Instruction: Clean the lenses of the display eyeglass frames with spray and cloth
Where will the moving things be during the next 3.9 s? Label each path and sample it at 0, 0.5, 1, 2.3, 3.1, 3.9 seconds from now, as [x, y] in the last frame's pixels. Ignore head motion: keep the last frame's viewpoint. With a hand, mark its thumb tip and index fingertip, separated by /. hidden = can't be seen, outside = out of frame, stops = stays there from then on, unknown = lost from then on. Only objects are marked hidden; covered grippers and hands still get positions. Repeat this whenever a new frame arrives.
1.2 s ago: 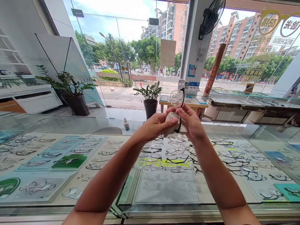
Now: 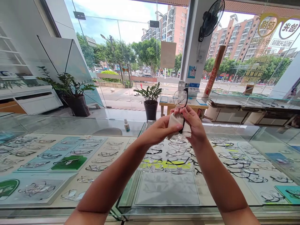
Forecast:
left hand: [185, 126]/[177, 128] [184, 119]/[179, 124] [180, 114]/[175, 125] [179, 113]/[178, 117] [185, 127]/[181, 121] [178, 111]/[177, 124]

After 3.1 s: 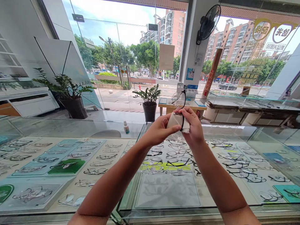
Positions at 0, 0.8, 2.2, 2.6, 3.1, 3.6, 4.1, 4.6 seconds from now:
black half-rim eyeglasses: [180, 111] [181, 112] [183, 114] [178, 118] [176, 121] [178, 120] [177, 121] [173, 121]
beige cleaning cloth: [177, 122] [177, 126] [168, 114] [167, 115] [165, 117] [166, 117] [166, 117] [164, 115]
left hand: [185, 129]/[181, 122] [178, 113]/[177, 126] [164, 104]/[166, 118] [163, 105]/[164, 121] [163, 106]/[161, 122] [166, 110]/[167, 116] [169, 118]/[169, 115] [175, 117]/[169, 114]
right hand: [182, 109]/[182, 113] [181, 114]/[183, 116] [185, 111]/[186, 115] [179, 116]/[178, 119] [176, 121]/[175, 125] [178, 117]/[177, 121] [177, 119]/[177, 123] [174, 119]/[175, 123]

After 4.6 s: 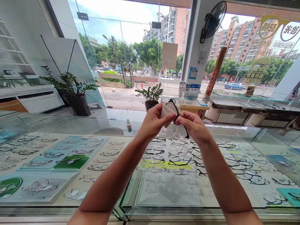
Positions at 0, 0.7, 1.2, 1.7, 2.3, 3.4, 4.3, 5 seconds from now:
black half-rim eyeglasses: [177, 119] [177, 120] [172, 123] [178, 119] [172, 122] [174, 121] [172, 123] [171, 122]
left hand: [179, 116]/[172, 112] [174, 118]/[172, 114] [175, 108]/[167, 116] [176, 119]/[172, 113] [168, 104]/[165, 116] [178, 117]/[170, 113] [168, 103]/[166, 115] [167, 103]/[165, 114]
right hand: [177, 118]/[178, 122] [178, 117]/[179, 121] [172, 123]/[174, 127] [177, 119]/[179, 123] [172, 121]/[173, 126] [173, 120]/[175, 125] [170, 122]/[171, 126] [170, 121]/[168, 127]

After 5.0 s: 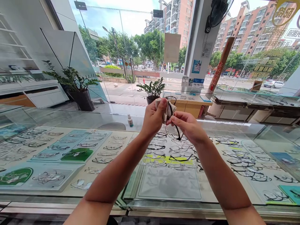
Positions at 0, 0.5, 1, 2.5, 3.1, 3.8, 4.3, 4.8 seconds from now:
black half-rim eyeglasses: [172, 119] [185, 112] [187, 118] [177, 95] stops
beige cleaning cloth: [165, 109] [156, 105] [159, 111] [149, 104] stops
left hand: [167, 98]/[166, 110] [159, 93]/[160, 94] [181, 127]/[175, 101] [170, 102]/[156, 88] stops
right hand: [170, 117]/[169, 123] [187, 108]/[186, 115] [187, 114]/[188, 122] [189, 105]/[199, 90] [190, 104]/[197, 89] stops

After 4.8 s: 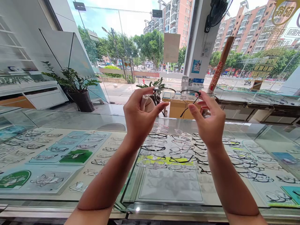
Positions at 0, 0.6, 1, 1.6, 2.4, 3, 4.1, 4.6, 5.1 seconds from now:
left hand: [170, 103]/[157, 91] [168, 102]/[155, 91] [165, 102]/[154, 89] [165, 101]/[155, 89] [167, 101]/[155, 88] [167, 101]/[157, 90] [169, 104]/[155, 87] [169, 103]/[156, 87] [170, 107]/[148, 90]
right hand: [189, 105]/[197, 91] [190, 104]/[196, 91] [191, 105]/[195, 91] [193, 104]/[196, 90] [194, 106]/[197, 89] [195, 105]/[198, 90] [192, 106]/[198, 90] [188, 107]/[197, 87] [198, 102]/[196, 90]

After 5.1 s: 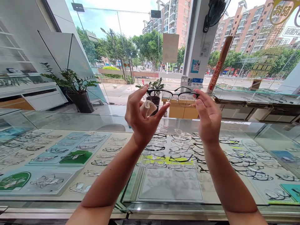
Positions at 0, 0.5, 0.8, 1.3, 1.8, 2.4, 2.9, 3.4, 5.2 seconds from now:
black half-rim eyeglasses: [174, 96] [174, 98] [175, 97] [176, 99] [177, 100] [177, 99] [183, 113] [211, 101] [239, 143]
beige cleaning cloth: [148, 109] [147, 110] [148, 108] [149, 109] [150, 108] [150, 106] [159, 111] [150, 108] [147, 144]
left hand: [168, 106]/[147, 90] [171, 109]/[142, 91] [170, 106]/[147, 90] [175, 109]/[149, 91] [174, 109]/[153, 91] [170, 105]/[154, 87] [178, 121]/[172, 97] [174, 118]/[161, 80] [166, 156]/[152, 153]
right hand: [197, 101]/[194, 90] [205, 101]/[201, 91] [203, 98]/[199, 94] [202, 98]/[197, 95] [203, 98]/[196, 95] [202, 101]/[197, 98] [184, 116]/[184, 118] [212, 101]/[211, 103] [239, 129]/[235, 132]

